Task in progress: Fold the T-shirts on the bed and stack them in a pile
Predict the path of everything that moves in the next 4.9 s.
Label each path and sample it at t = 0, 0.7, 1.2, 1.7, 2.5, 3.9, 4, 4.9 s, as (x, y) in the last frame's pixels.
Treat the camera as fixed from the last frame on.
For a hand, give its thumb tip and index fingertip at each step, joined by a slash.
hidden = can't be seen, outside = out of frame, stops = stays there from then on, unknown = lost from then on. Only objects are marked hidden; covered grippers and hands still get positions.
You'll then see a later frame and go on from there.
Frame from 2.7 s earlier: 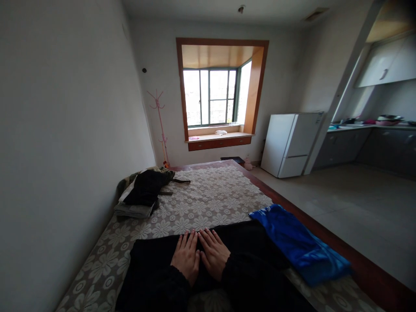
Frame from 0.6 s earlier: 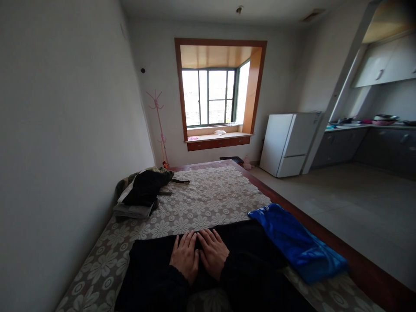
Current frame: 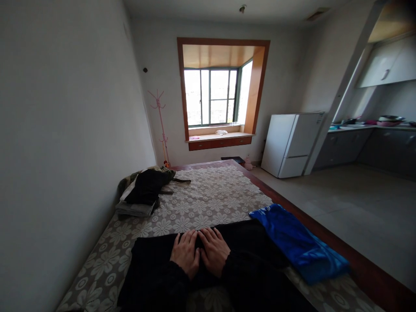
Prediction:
left hand: (198, 251)/(198, 234) (198, 251)/(199, 234) (198, 251)/(198, 232) (198, 251)/(198, 231) (198, 251)/(198, 231) (192, 245)/(188, 228) (190, 243)/(185, 228) (168, 235)/(164, 225)
right hand: (201, 253)/(196, 233) (200, 252)/(196, 233) (200, 250)/(197, 232) (201, 251)/(197, 231) (201, 251)/(197, 231) (206, 238)/(207, 223) (209, 236)/(210, 222) (236, 223)/(236, 212)

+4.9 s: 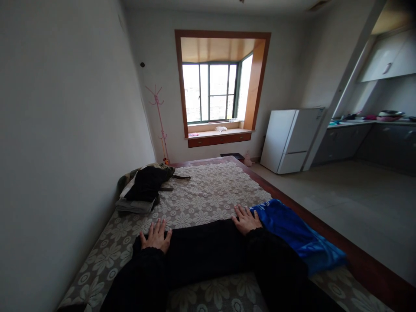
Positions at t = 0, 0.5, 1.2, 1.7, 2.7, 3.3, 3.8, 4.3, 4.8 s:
left hand: (168, 231)/(165, 221) (164, 231)/(162, 220) (162, 230)/(160, 220) (163, 230)/(160, 220) (163, 230)/(161, 220) (164, 229)/(161, 220) (181, 235)/(178, 222) (185, 239)/(182, 225) (193, 246)/(192, 226)
right hand: (236, 218)/(235, 207) (235, 218)/(235, 207) (234, 218)/(236, 207) (234, 218)/(235, 208) (234, 219)/(236, 208) (233, 218)/(235, 208) (217, 230)/(212, 218) (212, 238)/(208, 223) (209, 252)/(201, 228)

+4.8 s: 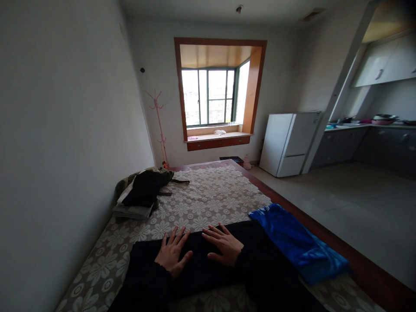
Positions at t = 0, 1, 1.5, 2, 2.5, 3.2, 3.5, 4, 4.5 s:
left hand: (192, 252)/(191, 231) (199, 260)/(195, 234) (199, 264)/(195, 233) unknown
right hand: (208, 259)/(200, 233) (204, 267)/(198, 235) (204, 270)/(198, 236) (207, 276)/(197, 236) (208, 289)/(196, 237) (208, 293)/(195, 237) (207, 295)/(195, 238) unknown

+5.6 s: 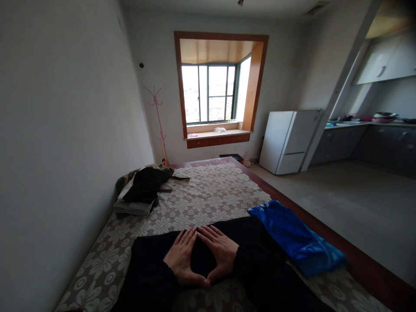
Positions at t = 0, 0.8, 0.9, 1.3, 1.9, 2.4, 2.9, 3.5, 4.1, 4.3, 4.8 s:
left hand: (205, 285)/(200, 232) (205, 284)/(199, 230) (205, 285)/(200, 230) (205, 283)/(200, 231) (206, 281)/(199, 230) (204, 263)/(195, 230) (201, 255)/(192, 229) (201, 251)/(190, 228) (195, 244)/(186, 228) stops

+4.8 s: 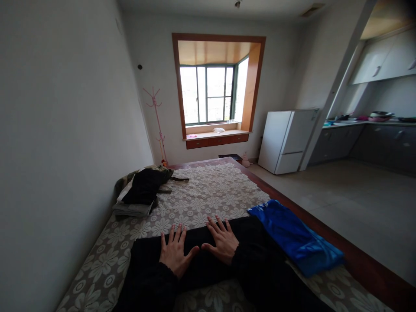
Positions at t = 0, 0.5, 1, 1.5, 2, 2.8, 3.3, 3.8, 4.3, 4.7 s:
left hand: (194, 245)/(186, 229) (196, 245)/(187, 229) (196, 246)/(186, 229) (197, 247)/(186, 229) (197, 247)/(187, 229) (196, 246)/(186, 233) (196, 246)/(187, 232) (196, 247)/(189, 231) (197, 249)/(190, 230) (197, 251)/(195, 231)

